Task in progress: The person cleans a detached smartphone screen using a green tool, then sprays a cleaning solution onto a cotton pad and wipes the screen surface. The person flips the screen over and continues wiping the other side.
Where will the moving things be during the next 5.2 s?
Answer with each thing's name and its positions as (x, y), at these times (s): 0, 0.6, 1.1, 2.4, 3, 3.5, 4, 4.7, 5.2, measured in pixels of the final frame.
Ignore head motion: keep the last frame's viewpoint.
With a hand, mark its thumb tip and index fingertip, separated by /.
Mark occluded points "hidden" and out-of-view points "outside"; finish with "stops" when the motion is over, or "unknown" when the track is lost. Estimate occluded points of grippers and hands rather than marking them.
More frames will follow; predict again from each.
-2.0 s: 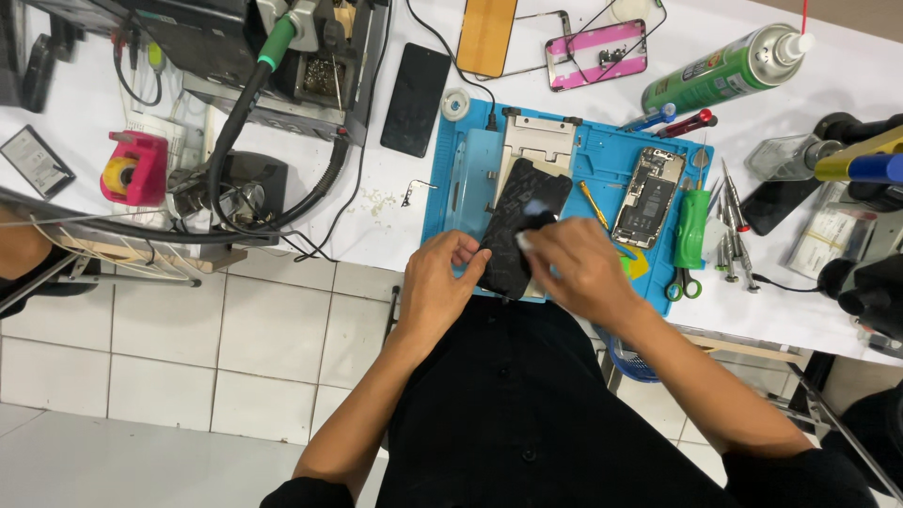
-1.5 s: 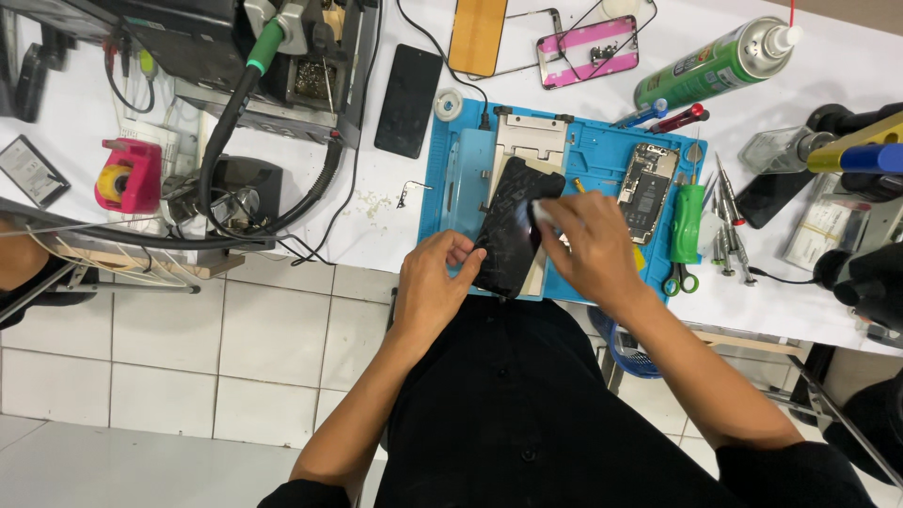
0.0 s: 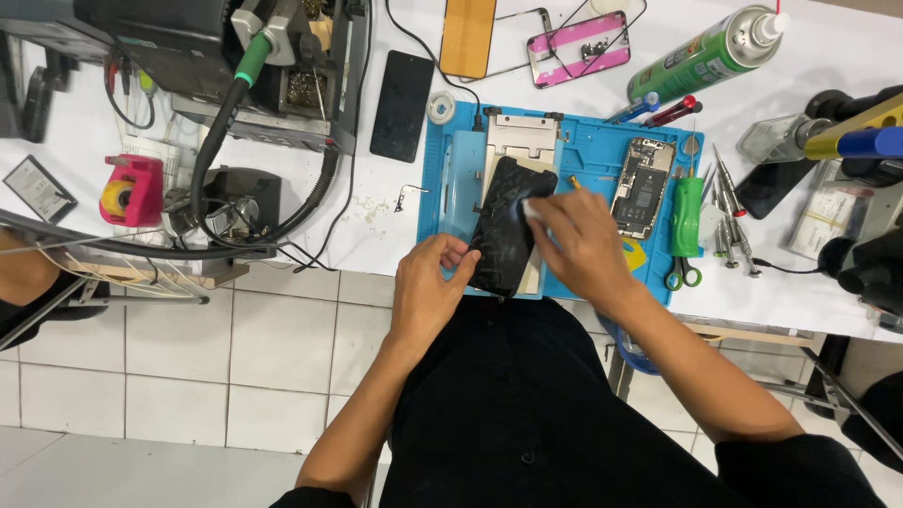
white cotton pad: (529, 207) (531, 209) (527, 221) (531, 202) (559, 202) (523, 200) (540, 175) (533, 186) (510, 236)
left hand: (480, 261)/(467, 263) (479, 262)/(466, 264) (476, 263)/(464, 266) (484, 241)/(469, 218) (475, 243)/(461, 225) stops
right hand: (533, 225)/(527, 211) (535, 227)/(532, 214) (530, 238)/(528, 226) (535, 219)/(534, 205) (561, 215)/(565, 202) (530, 215)/(526, 206) (546, 190)/(545, 179) (540, 201)/(535, 189) (517, 249)/(511, 240)

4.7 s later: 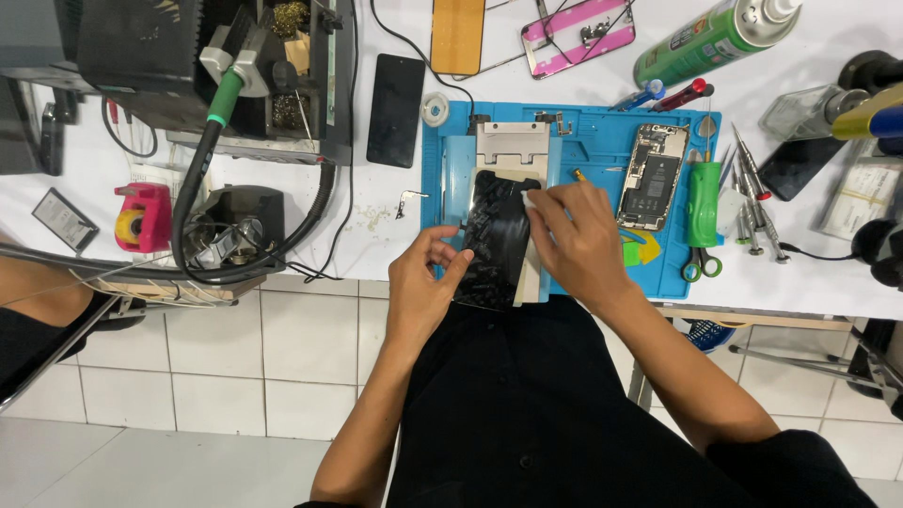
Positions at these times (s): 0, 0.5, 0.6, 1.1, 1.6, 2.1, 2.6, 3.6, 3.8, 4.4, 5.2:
white cotton pad: (528, 199) (507, 251) (521, 200) (511, 200) (528, 176) (530, 183) (522, 207) (538, 215) (534, 230) (537, 237) (554, 239)
left hand: (471, 261)/(459, 241) (470, 261)/(458, 241) (470, 261)/(458, 241) (469, 262)/(457, 242) (469, 262)/(457, 242) (471, 263)/(459, 243) (471, 263)/(459, 242) (472, 264)/(460, 244) (475, 265)/(460, 244) (495, 266)/(476, 246) (478, 251)/(465, 248)
right hand: (536, 213)/(530, 202) (515, 264)/(508, 256) (531, 213)/(523, 204) (521, 214)/(513, 207) (536, 193)/(534, 183) (537, 198)/(535, 189) (529, 221)/(527, 213) (542, 230)/(540, 220) (536, 243)/(536, 234) (534, 249)/(537, 236) (555, 250)/(558, 236)

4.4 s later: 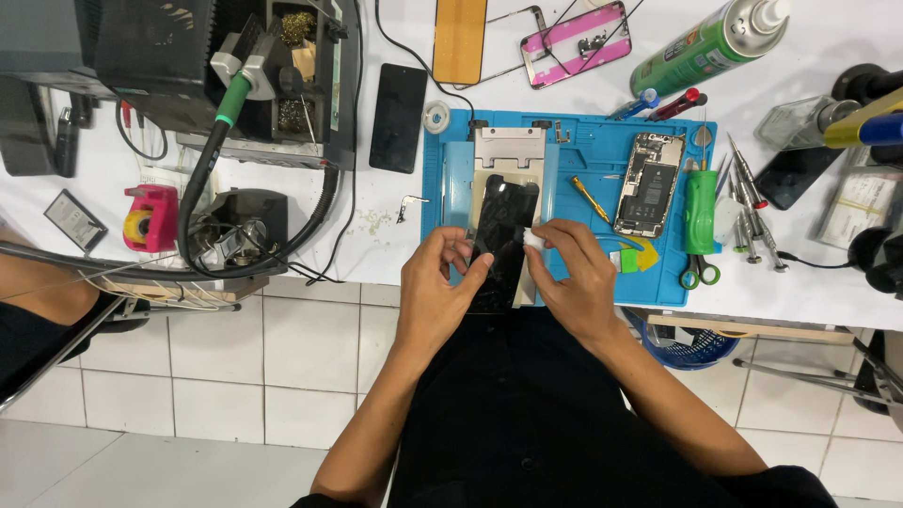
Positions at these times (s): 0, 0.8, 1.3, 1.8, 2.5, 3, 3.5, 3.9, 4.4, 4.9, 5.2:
black detached smartphone screen: (502, 243) (491, 241) stops
white cotton pad: (532, 238) (549, 240) (498, 239) (494, 250) (491, 250) (501, 249) (501, 238) (477, 197) (492, 186) (508, 187) (491, 186)
left hand: (491, 266)/(472, 246) (474, 252)/(462, 249) (471, 250)/(457, 237) (462, 246)/(457, 236) (456, 245)/(455, 238) (458, 247)/(456, 238) (459, 247)/(456, 238) (466, 248)/(458, 236) (464, 249)/(457, 225) stops
right hand: (529, 250)/(532, 237) (549, 251)/(552, 237) (514, 255)/(499, 250) (510, 259)/(498, 263) (505, 261)/(496, 262) (515, 262)/(505, 262) (512, 254)/(508, 245) (490, 210)/(482, 202) (506, 199)/(496, 195) (525, 199)/(515, 198) (506, 196)/(500, 199)

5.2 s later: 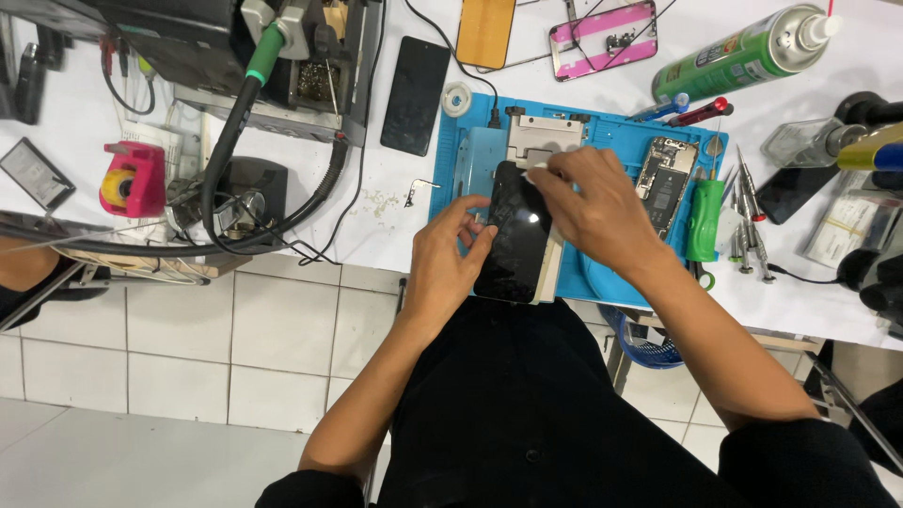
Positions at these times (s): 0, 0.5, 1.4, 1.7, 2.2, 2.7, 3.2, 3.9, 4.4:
black detached smartphone screen: (515, 233) (515, 231) (515, 233) (513, 233) (518, 232) (533, 233) (547, 235) (498, 245) (531, 244)
white cotton pad: (528, 174) (541, 176) (507, 176) (517, 167) (538, 158) (620, 143) (606, 198) hidden hidden
left hand: (494, 238)/(489, 211) (495, 237)/(490, 209) (495, 237)/(492, 211) (496, 237)/(492, 211) (500, 237)/(494, 218) (515, 236)/(504, 228) (508, 243)/(501, 230) (457, 252)/(459, 238) (493, 244)/(497, 231)
right hand: (543, 186)/(536, 188) (558, 189)/(548, 190) (519, 188)/(509, 188) (527, 179)/(522, 179) (553, 175)/(546, 165) (615, 156)/(622, 141) (615, 214)/(603, 193) (605, 210)/(573, 196) (552, 269)/(551, 243)

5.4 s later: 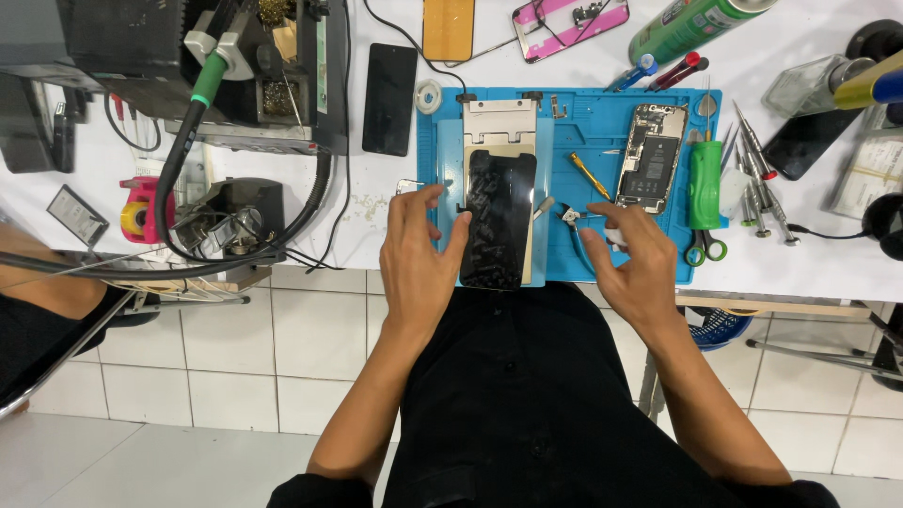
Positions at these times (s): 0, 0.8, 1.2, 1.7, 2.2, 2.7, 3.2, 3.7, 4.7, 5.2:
white cotton pad: (612, 236) (585, 208) (573, 214) (585, 210) (629, 188) (638, 195) (641, 202) (629, 200) (429, 224) (457, 201)
green spray can with red straw: (691, 23) (691, 23) outside (881, 194) (684, 304) (695, 306) (695, 308) (730, 296) outside outside
left hand: (466, 223)/(439, 201) (588, 231)/(593, 197) (579, 237)/(578, 206) (579, 225)/(603, 192) (624, 205)/(643, 174) (633, 211)/(653, 180) (634, 218)/(654, 186) (626, 217)/(641, 178) (435, 242)/(432, 215) (464, 221)/(454, 187)
right hand: (587, 235)/(588, 218) (701, 115)/(722, 90) outside (829, 235)/outside (651, 317)/(701, 246) (659, 316)/(711, 248) (659, 322)/(708, 253) (709, 293)/(785, 219) outside outside

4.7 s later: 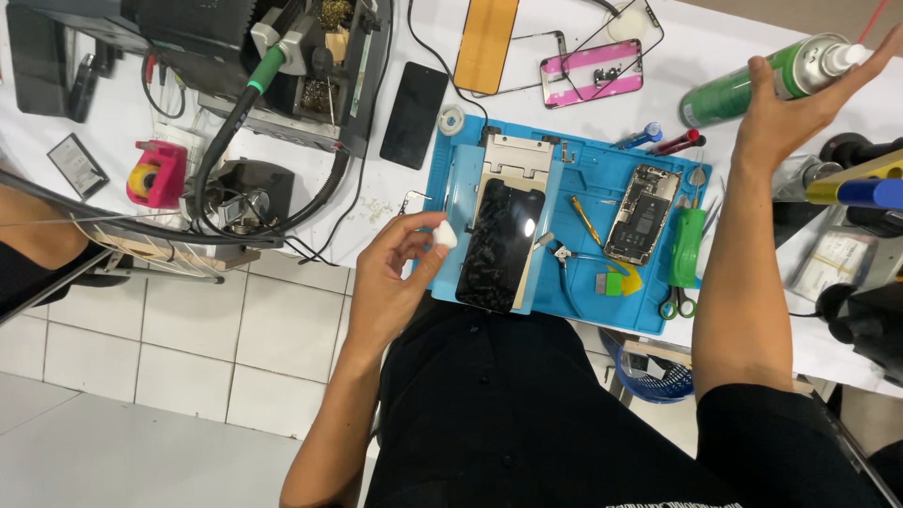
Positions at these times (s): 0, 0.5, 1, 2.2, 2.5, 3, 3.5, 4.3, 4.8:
white cotton pad: (444, 236) (473, 219) (489, 213) (498, 210) (492, 219) (498, 214) (482, 236) (502, 225) (499, 208)
left hand: (447, 253)/(448, 228) (476, 239)/(473, 206) (487, 229)/(476, 223) (469, 290)/(459, 260) (468, 288)/(461, 261) (468, 284)/(462, 261) (467, 284)/(458, 263) (462, 284)/(459, 266) (458, 282)/(458, 266)
right hand: (754, 50)/outside (794, 83)/(873, 62) (493, 234)/(483, 210) (506, 227)/(500, 211) (500, 232)/(495, 219) (509, 231)/(504, 215) (492, 249)/(487, 235) (511, 238)/(506, 223) (507, 223)/(503, 206)

